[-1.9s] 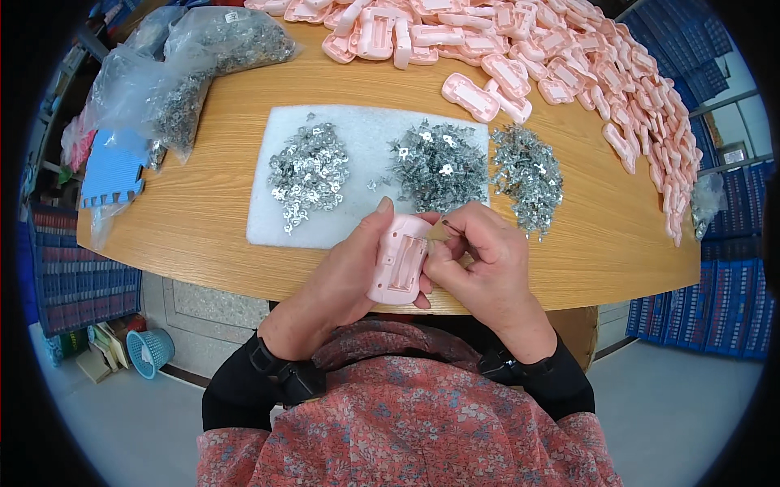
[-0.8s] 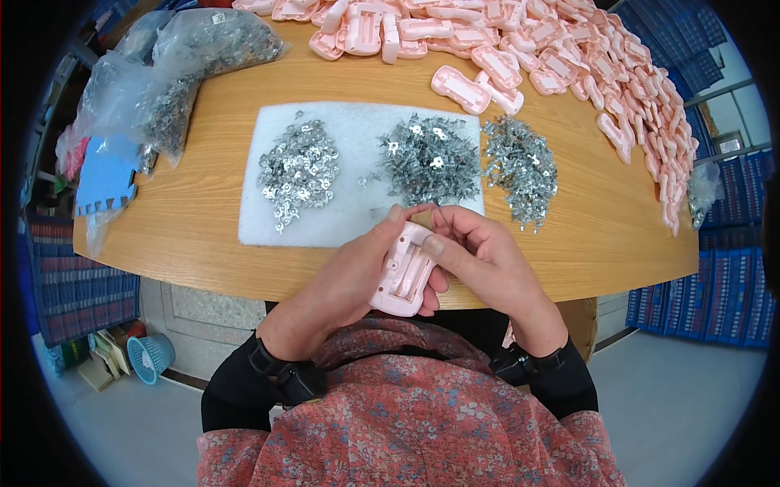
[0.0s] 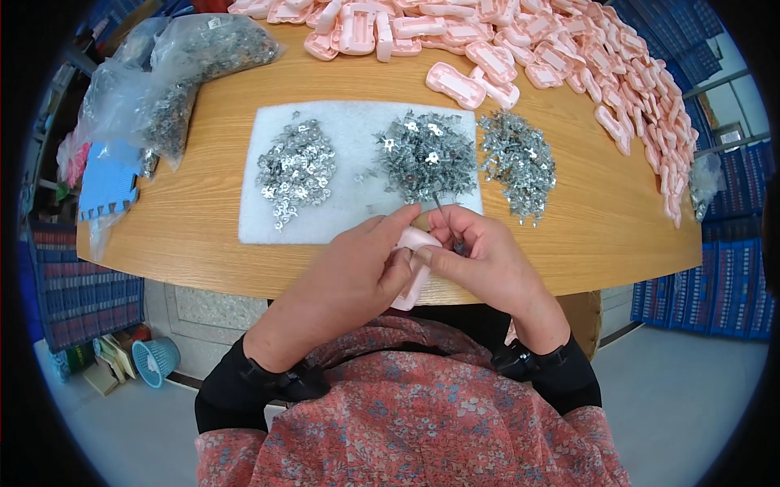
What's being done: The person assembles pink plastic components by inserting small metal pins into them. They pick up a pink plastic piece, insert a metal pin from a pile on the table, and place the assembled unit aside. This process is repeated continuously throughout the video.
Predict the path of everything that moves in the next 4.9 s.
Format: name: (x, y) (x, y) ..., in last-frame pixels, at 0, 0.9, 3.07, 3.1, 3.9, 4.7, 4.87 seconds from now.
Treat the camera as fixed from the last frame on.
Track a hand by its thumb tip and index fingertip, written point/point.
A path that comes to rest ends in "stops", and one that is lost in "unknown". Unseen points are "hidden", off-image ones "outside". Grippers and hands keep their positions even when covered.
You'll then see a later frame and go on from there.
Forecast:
pink plastic shell: (413, 268) (378, 284) (355, 238) (355, 238) (364, 239) (374, 257) (337, 244)
small thin screwdriver: (448, 225) (466, 237) (422, 211) (418, 212) (422, 210) (421, 206) (427, 205)
left hand: (399, 247)/(416, 212) (382, 252)/(416, 242) (319, 198)/(373, 191) (322, 199)/(374, 192) (336, 195)/(381, 195) (368, 233)/(378, 213) (343, 217)/(372, 213)
right hand: (422, 251)/(422, 234) (428, 252)/(429, 235) (386, 220)/(391, 210) (384, 222)/(389, 210) (403, 214)/(401, 190) (392, 225)/(391, 229) (393, 223)/(389, 201)

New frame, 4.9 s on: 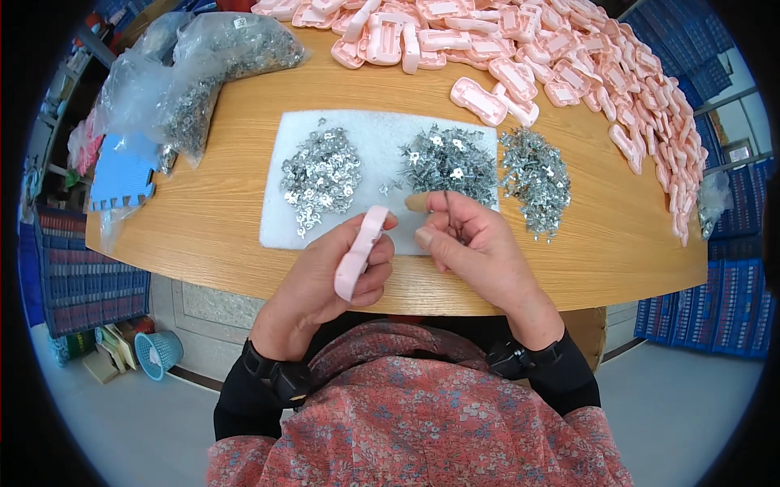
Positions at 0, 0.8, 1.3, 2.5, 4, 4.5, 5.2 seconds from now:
pink plastic shell: (361, 253) (388, 255) (440, 291) (357, 264) (382, 266) (422, 261) (426, 249)
small thin screwdriver: (451, 219) (468, 238) (497, 299) (545, 203) (537, 250) (523, 244) (497, 241)
small metal contact pin: hidden hidden hidden hidden (518, 234) (499, 242) (464, 248)
left hand: (368, 227)/(396, 224) (385, 224)/(417, 208) (423, 266)/(430, 239) (336, 221)/(387, 219) (369, 223)/(401, 220) (452, 269)/(448, 223) (448, 224)/(456, 207)
right hand: (417, 235)/(413, 214) (433, 262)/(437, 237) (466, 310)/(470, 296) (523, 201)/(528, 190) (526, 247)/(533, 240) (509, 245)/(517, 238) (469, 258)/(473, 255)

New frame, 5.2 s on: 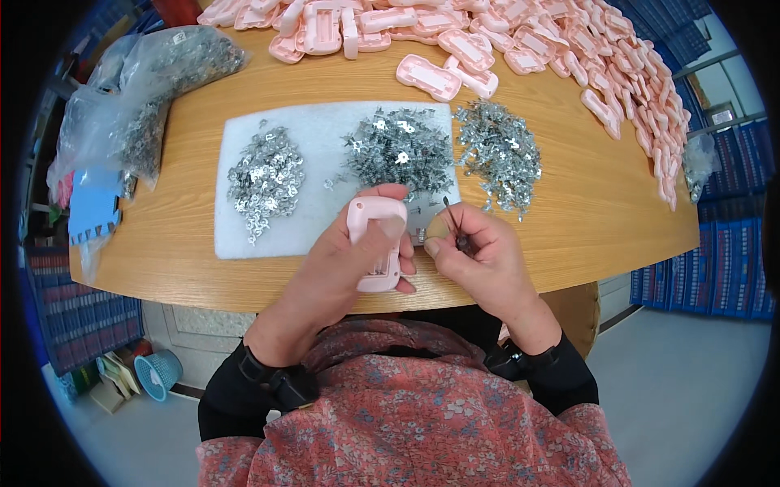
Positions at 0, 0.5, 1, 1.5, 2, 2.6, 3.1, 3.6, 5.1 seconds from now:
pink plastic shell: (377, 243) (387, 262) (390, 268) (406, 277) (359, 263) (344, 271) (350, 271) (350, 260) (534, 307)
small thin screwdriver: (456, 226) (415, 227) (450, 222) (444, 228) (434, 237) (435, 230) (426, 267) (402, 328) hidden
small metal contact pin: (419, 237) (398, 235) hidden hidden hidden hidden hidden hidden hidden
left hand: (395, 215)/(408, 194) (370, 203)/(416, 217) (372, 210)/(412, 219) (393, 262)/(407, 231) (362, 240)/(398, 234) (345, 239)/(387, 246) (359, 235)/(409, 230) (350, 220)/(398, 213) (438, 277)/(448, 274)
right hand: (425, 249)/(431, 244) (413, 248)/(420, 232) (425, 237)/(434, 219) (419, 250)/(417, 239) (406, 255)/(399, 221) (396, 248)/(398, 240) (399, 279)/(398, 263) (392, 309)/(389, 297) (562, 296)/(556, 290)

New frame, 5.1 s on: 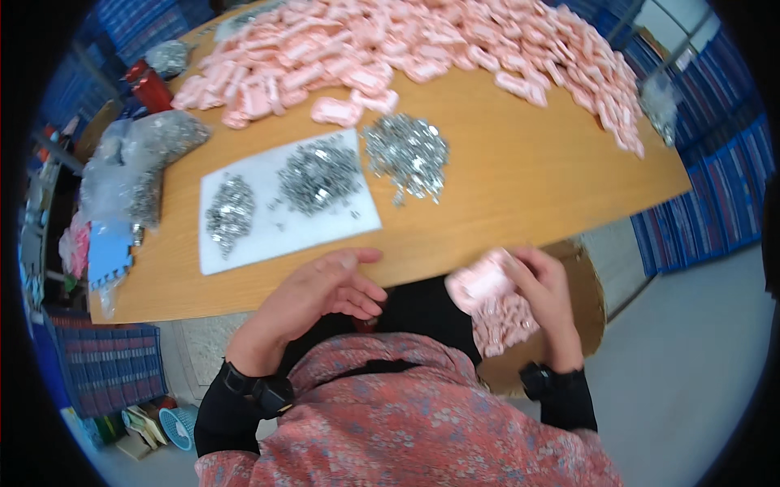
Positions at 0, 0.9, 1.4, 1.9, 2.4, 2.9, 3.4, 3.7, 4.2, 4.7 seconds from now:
pink plastic shell: (336, 112) (337, 105) (299, 137) (273, 245) (290, 248) (294, 232) (296, 236) (273, 194) (315, 193) (323, 227)
small thin screwdriver: hidden hidden hidden (391, 212) (365, 214) (338, 226) (354, 212) (335, 220) (375, 187) (366, 204)
small metal contact pin: hidden hidden hidden (373, 210) (340, 217) (320, 232) (332, 238) (316, 249) (361, 214) (348, 232)
left hand: (350, 254)/(375, 258) (327, 117)/(348, 88) (299, 162)/(311, 126) (247, 217)/(295, 215) (275, 221)/(315, 214) (314, 231)/(321, 204) (315, 229)/(321, 205) (244, 171)/(295, 158) (298, 183)/(328, 177) (317, 190)/(350, 193)
right hand: (507, 263)/(503, 261) (547, 228)/(548, 229) (502, 226)/(498, 228) (381, 217)/(381, 205) (349, 221)/(353, 209) (326, 231)/(329, 219) (335, 238)/(345, 237) (318, 251)/(318, 247) (367, 215)/(362, 208) (355, 230)/(353, 224)

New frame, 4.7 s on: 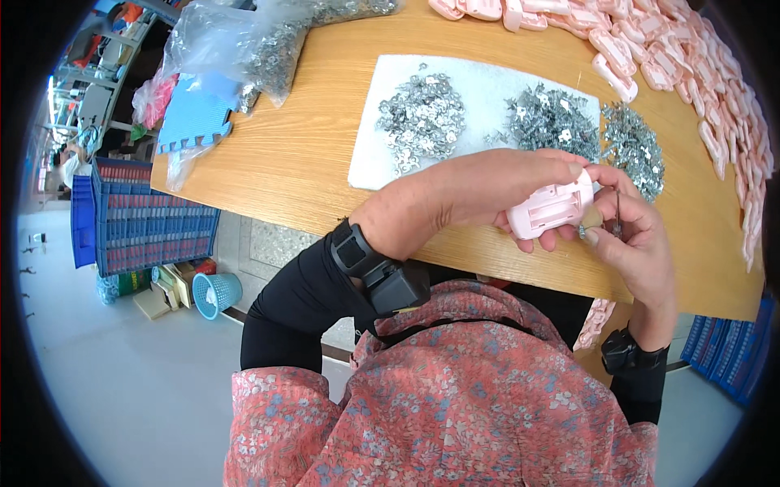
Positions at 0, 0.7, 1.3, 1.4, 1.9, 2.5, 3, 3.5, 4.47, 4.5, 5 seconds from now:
pink plastic shell: (551, 205) (533, 210) (527, 207) (526, 206) (527, 212) (524, 205) (535, 199) (532, 210) (537, 212) (540, 211) (575, 158)
small thin screwdriver: (618, 217) (601, 222) (584, 205) (572, 183) (587, 205) (557, 166) (577, 152) (586, 198) (592, 206) (597, 204) (629, 126)
small metal contact pin: (583, 231) (566, 212) hidden hidden hidden hidden (555, 177) hidden hidden hidden (590, 138)
left hand: (572, 165)/(585, 178) (532, 162)/(566, 178) (524, 159)/(555, 183) (522, 157)/(553, 190) (529, 167)/(559, 185) (519, 158)/(551, 190) (540, 157)/(563, 186) (525, 163)/(559, 192) (533, 166)/(562, 200) (536, 165)/(565, 199) (578, 111)/(605, 152)
right hand: (591, 234)/(593, 228) (572, 222)/(582, 211) (561, 205)/(573, 191) (566, 203)/(568, 188) (567, 214)/(575, 203) (558, 196)/(568, 192) (566, 190)/(569, 184) (570, 205)/(577, 199) (564, 195)/(573, 185) (564, 194)/(574, 184) (606, 135)/(595, 128)

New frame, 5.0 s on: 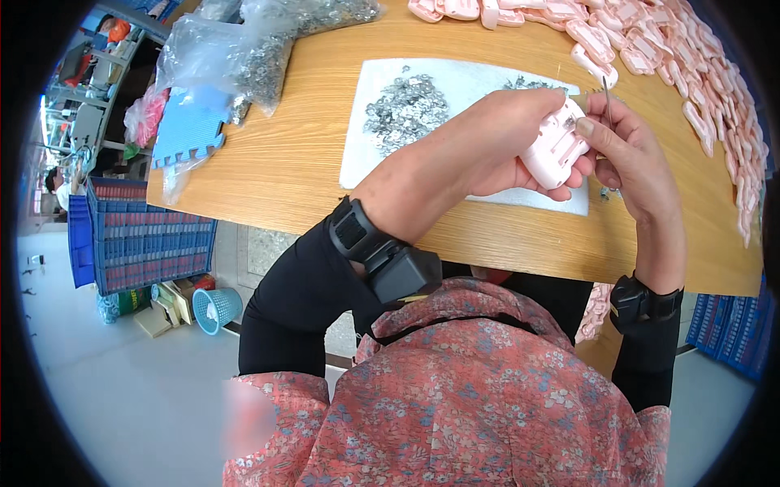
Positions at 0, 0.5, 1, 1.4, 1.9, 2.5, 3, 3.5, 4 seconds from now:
pink plastic shell: (557, 144) (550, 144) (545, 175) (539, 191) (511, 171) (506, 179) (504, 182) (507, 190) (479, 225)
small thin screwdriver: (607, 107) (623, 118) (615, 149) (608, 173) (609, 175) (590, 172) (584, 173) (583, 170) (608, 175)
left hand: (555, 98)/(586, 136) (542, 96)/(580, 134) (552, 125)/(571, 140) (543, 170)/(555, 154) (525, 143)/(550, 150) (515, 148)/(550, 160) (516, 153)/(552, 166) (518, 156)/(547, 173) (495, 194)/(517, 185)
right hand: (585, 118)/(574, 114) (588, 117)/(578, 112) (590, 155)/(584, 144) (575, 171)/(570, 159) (575, 169)/(570, 156) (551, 167)/(558, 159) (544, 174)/(554, 156) (541, 174)/(545, 170) (571, 183)/(571, 172)

